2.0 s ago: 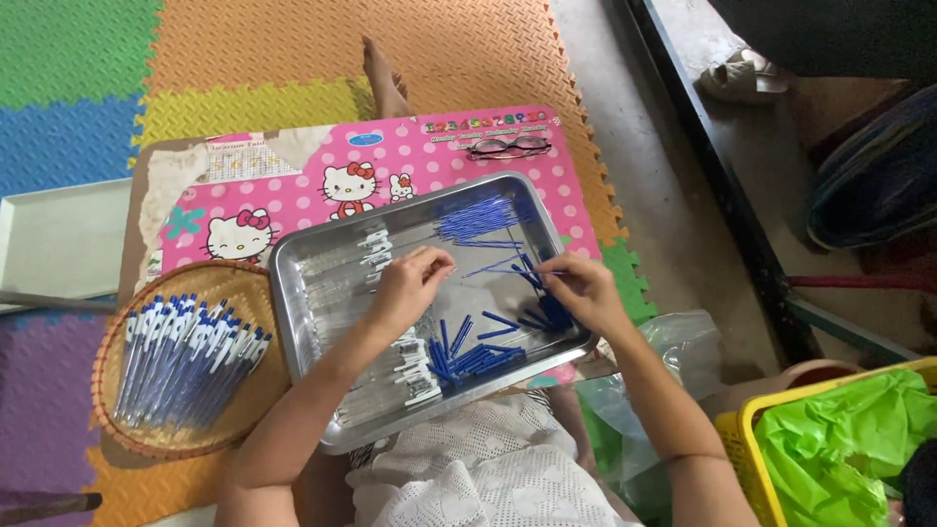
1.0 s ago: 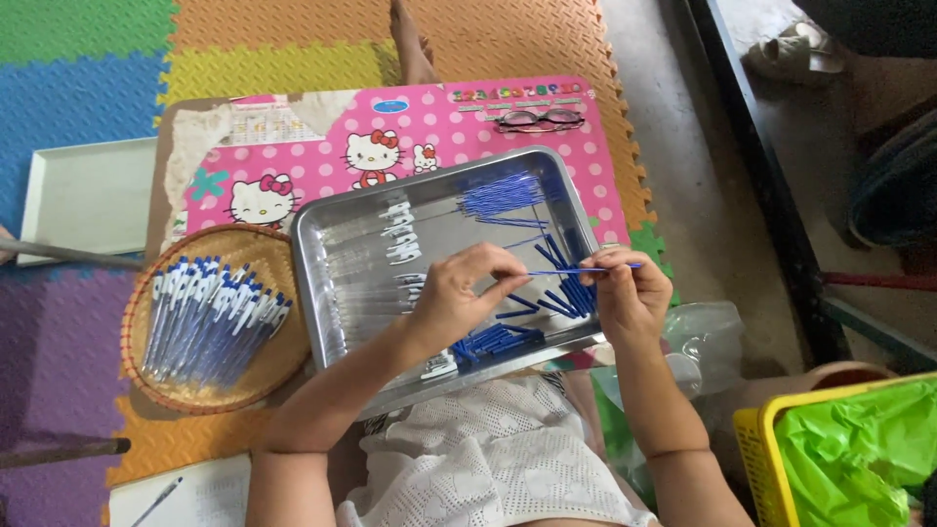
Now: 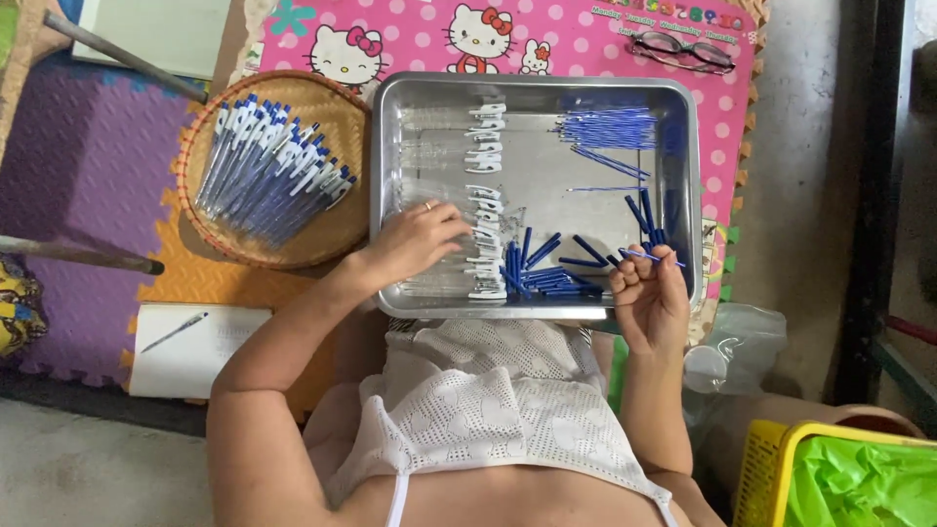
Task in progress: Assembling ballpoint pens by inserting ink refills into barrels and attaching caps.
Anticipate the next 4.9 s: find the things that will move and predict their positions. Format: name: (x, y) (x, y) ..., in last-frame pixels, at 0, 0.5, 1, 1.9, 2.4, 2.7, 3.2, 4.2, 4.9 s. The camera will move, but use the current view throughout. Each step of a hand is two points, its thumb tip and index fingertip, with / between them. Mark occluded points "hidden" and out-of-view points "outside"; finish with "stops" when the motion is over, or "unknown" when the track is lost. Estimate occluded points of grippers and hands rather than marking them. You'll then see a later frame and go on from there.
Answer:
thin blue ink refill: (650, 258) (605, 271) (620, 281) hidden hidden hidden hidden hidden hidden
clear pen barrel with white clip: (451, 234) (488, 247) (503, 258) (519, 308) (515, 304) (516, 275) (549, 279) (558, 305) (563, 311)
dark blue pen plunger cap: hidden hidden hidden hidden (624, 270) (625, 263) (579, 296) (650, 281) (636, 281)
left hand: (457, 244)/(466, 231) (494, 252)/(502, 243) (498, 262)/(507, 254) (510, 312)/(520, 304) (510, 307)/(521, 298) (515, 280)/(531, 272) (562, 295)/(555, 268) (563, 314)/(580, 304) (567, 319)/(582, 306)
right hand: (675, 261)/(660, 248) (627, 274)/(603, 270) (630, 283)/(605, 279) (564, 313)/(559, 269) (632, 281)/(626, 260) (623, 278)/(625, 247) (572, 304)/(572, 280) (672, 282)/(681, 257) (642, 272)/(646, 260)

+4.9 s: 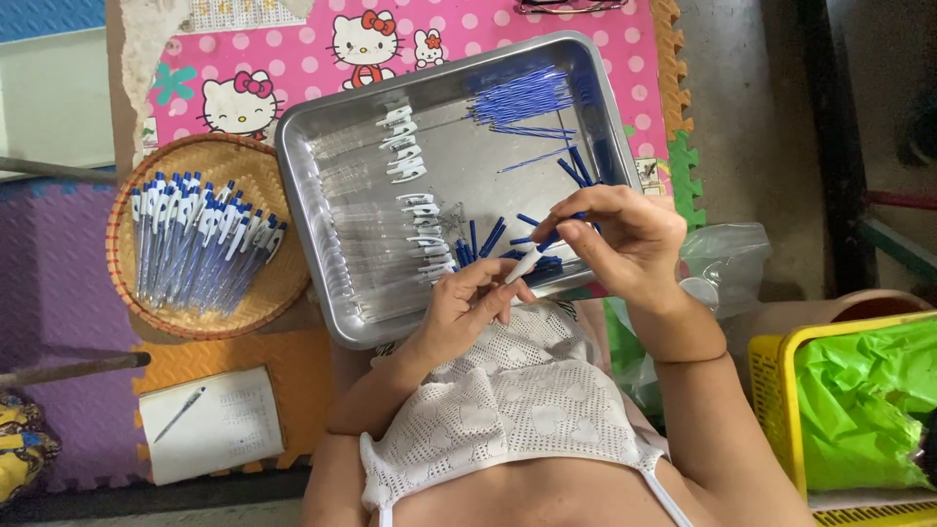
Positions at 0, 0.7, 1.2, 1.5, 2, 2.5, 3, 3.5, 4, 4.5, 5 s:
clear pen barrel with white clip: (508, 280) (508, 267) (520, 255) (514, 244) (523, 256) (522, 255) (534, 256) (527, 252) (328, 240) (123, 228) hidden
dark blue pen plunger cap: (555, 236) (538, 234) (547, 229) (538, 212) hidden hidden hidden hidden hidden hidden hidden
left hand: (514, 287)/(526, 269) (510, 276)/(525, 261) (523, 273)/(532, 244) (505, 265)/(517, 239) (519, 274)/(533, 246) (517, 273)/(531, 243) (521, 272)/(534, 257) (513, 273)/(531, 251) (276, 248)/(266, 242) (142, 225)/(125, 228) (191, 209)/(133, 190)
right hand: (557, 224)/(559, 211) (548, 255)/(528, 205) (514, 263)/(540, 194) (505, 254)/(523, 189) (557, 216)/(531, 243) (533, 252)/(516, 233) (582, 225)/(542, 255) (519, 260)/(521, 226) (614, 197)/(637, 156) (616, 190)/(635, 155) (617, 194)/(632, 161)

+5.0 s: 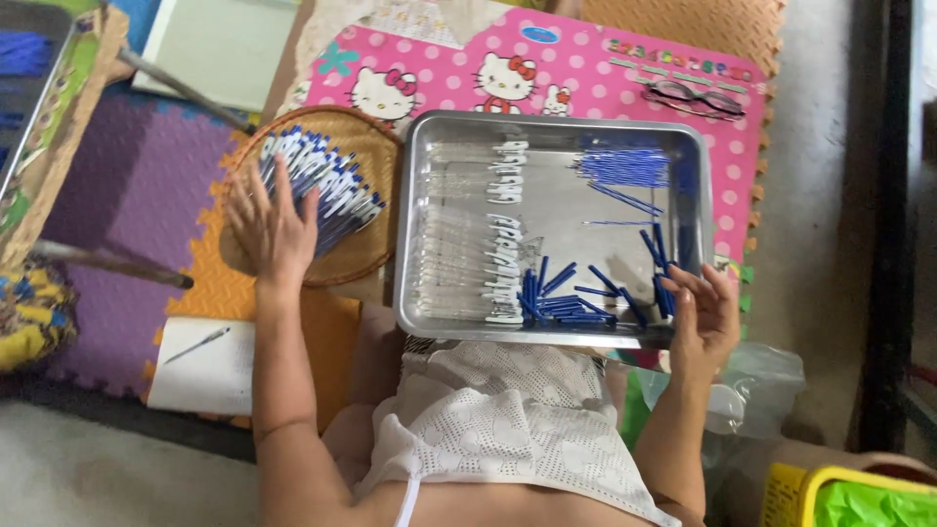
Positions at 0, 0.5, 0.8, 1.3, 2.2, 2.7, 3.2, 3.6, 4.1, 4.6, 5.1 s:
thin blue ink refill: (619, 224) (619, 224) (619, 224) (642, 240) (693, 277) (661, 320) (646, 317) (611, 290) (649, 296) (631, 296) (625, 294)
small metal spring: hidden hidden hidden hidden (579, 248) (576, 289) (584, 299) (586, 295) (588, 292) (590, 290) (579, 285)
left hand: (318, 187)/(278, 157) (433, 262)/(426, 281) (582, 372)/(601, 368) (530, 262)/(532, 253) (577, 257)/(586, 237) (589, 304)/(601, 261) (590, 307)/(602, 274) (568, 289)/(584, 244) (464, 250)/(472, 244) (478, 244)/(486, 246) (477, 248)/(491, 242)
right hand: (687, 292)/(709, 267) (677, 296)/(696, 271) (676, 300)/(693, 275) (639, 228)/(639, 219) (705, 289)/(715, 285) (694, 337)/(698, 331) (671, 331)/(674, 326) (639, 293)/(627, 287) (671, 298)/(664, 293) (658, 299)/(652, 292) (652, 299)/(647, 292)

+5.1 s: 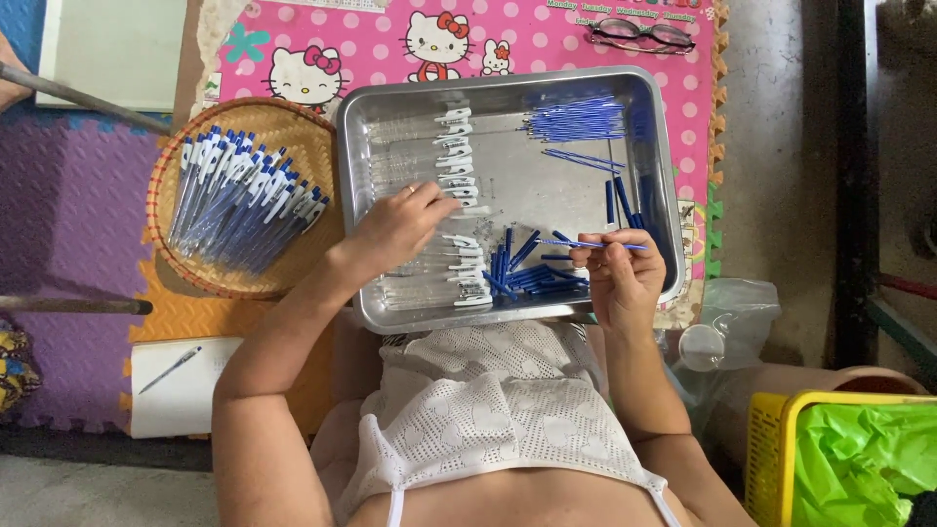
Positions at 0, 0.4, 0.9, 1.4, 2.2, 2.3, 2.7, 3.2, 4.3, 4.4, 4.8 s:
thin blue ink refill: (591, 244) (587, 247) (590, 253) (555, 258) hidden hidden hidden hidden hidden hidden hidden
clear pen barrel with white clip: (447, 211) (473, 237) (478, 244) (504, 305) (480, 280) (481, 279) (491, 250) (499, 244) (545, 272) (548, 272) (543, 266)
dark blue pen plunger cap: (609, 201) (609, 201) (609, 201) (609, 201) (593, 195) (592, 194) (580, 234) (558, 270) (625, 233) (620, 236) (587, 226)
left hand: (435, 216)/(448, 208) (454, 237)/(481, 226) (452, 248)/(487, 236) (487, 315)/(507, 292) (469, 285)/(493, 266) (470, 284)/(493, 265) (499, 267)/(508, 237) (525, 260)/(520, 236) (549, 281)/(571, 266) stops
right hand: (620, 246)/(615, 238) (615, 251)/(608, 244) (606, 254)/(601, 249) (539, 278)/(571, 225) (601, 202)/(607, 178) (600, 208)/(599, 185) (571, 247)/(570, 227) (543, 280)/(538, 260) (620, 226)/(610, 218) (603, 236)/(596, 231) (598, 237)/(592, 186)

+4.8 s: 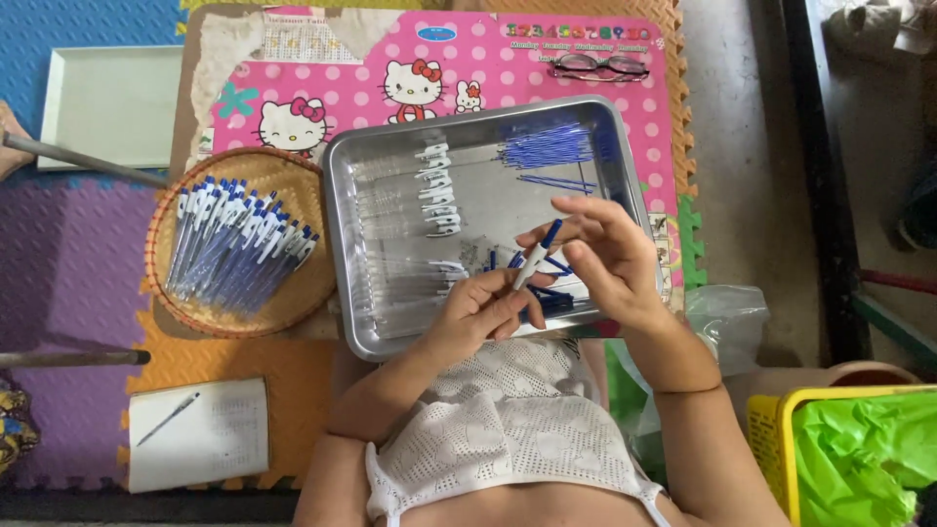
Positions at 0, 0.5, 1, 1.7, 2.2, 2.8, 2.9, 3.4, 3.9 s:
clear pen barrel with white clip: (521, 280) (528, 277) (532, 279) (538, 310) (540, 321) (542, 320) (539, 320) (402, 245) (190, 210)
dark blue pen plunger cap: (550, 234) (545, 240) (552, 254) (566, 290) (575, 309) (575, 304) (572, 304) (419, 212) hidden
left hand: (523, 298)/(545, 282) (530, 300)/(545, 294) (524, 294)/(539, 286) (529, 329)/(532, 348) (528, 329)/(549, 319) (534, 343)/(546, 352) (534, 339)/(549, 350) (406, 264)/(410, 260) (205, 206)/(188, 193)
right hand: (564, 245)/(553, 199) (539, 277)/(537, 223) (513, 295)/(507, 260) (537, 321)/(526, 297) (569, 330)/(527, 313) (528, 331)/(527, 307) (525, 323)/(526, 307) (613, 242)/(627, 206) (630, 227)/(639, 207)

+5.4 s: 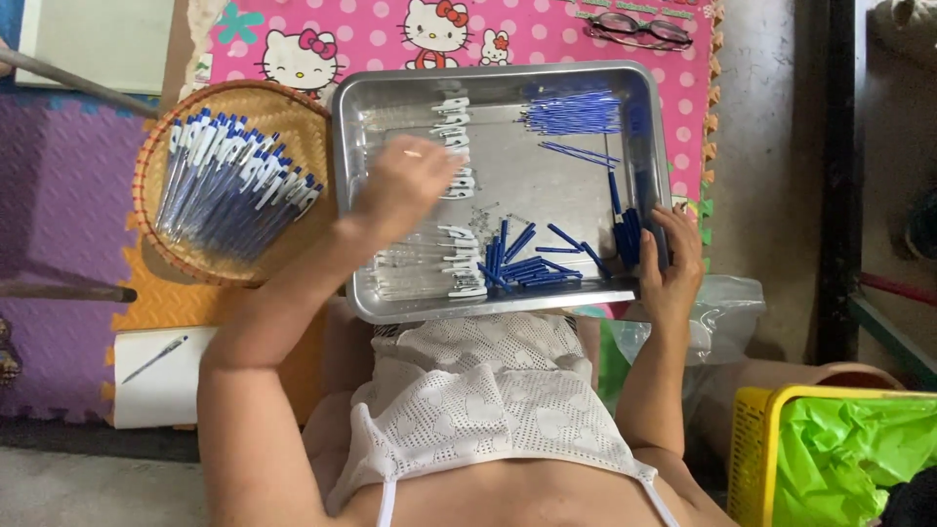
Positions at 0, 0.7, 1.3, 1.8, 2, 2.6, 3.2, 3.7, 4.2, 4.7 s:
thin blue ink refill: (580, 154) (580, 154) (581, 148) (585, 92) (589, 103) (576, 106) (579, 105) (553, 120) (596, 86) (597, 91)
small metal spring: hidden hidden hidden hidden (532, 183) (504, 132) (507, 129) (510, 136) (527, 120) (544, 104)
left hand: (448, 172)/(457, 155) (490, 171)/(487, 178) (512, 195)/(517, 185) (540, 202)/(537, 199) (529, 185)/(527, 180) (514, 133)/(504, 129) (512, 133)/(502, 129) (515, 136)/(507, 134) (478, 198)/(470, 180) (435, 206)/(444, 197)
right hand: (643, 233)/(651, 216) (610, 183)/(609, 157) (612, 173)/(618, 165) (630, 101)/(634, 96) (631, 83)/(630, 88) (624, 94)/(627, 83) (630, 94)/(630, 83) (578, 111)/(571, 105) (619, 77)/(595, 76) (623, 84)/(599, 84)

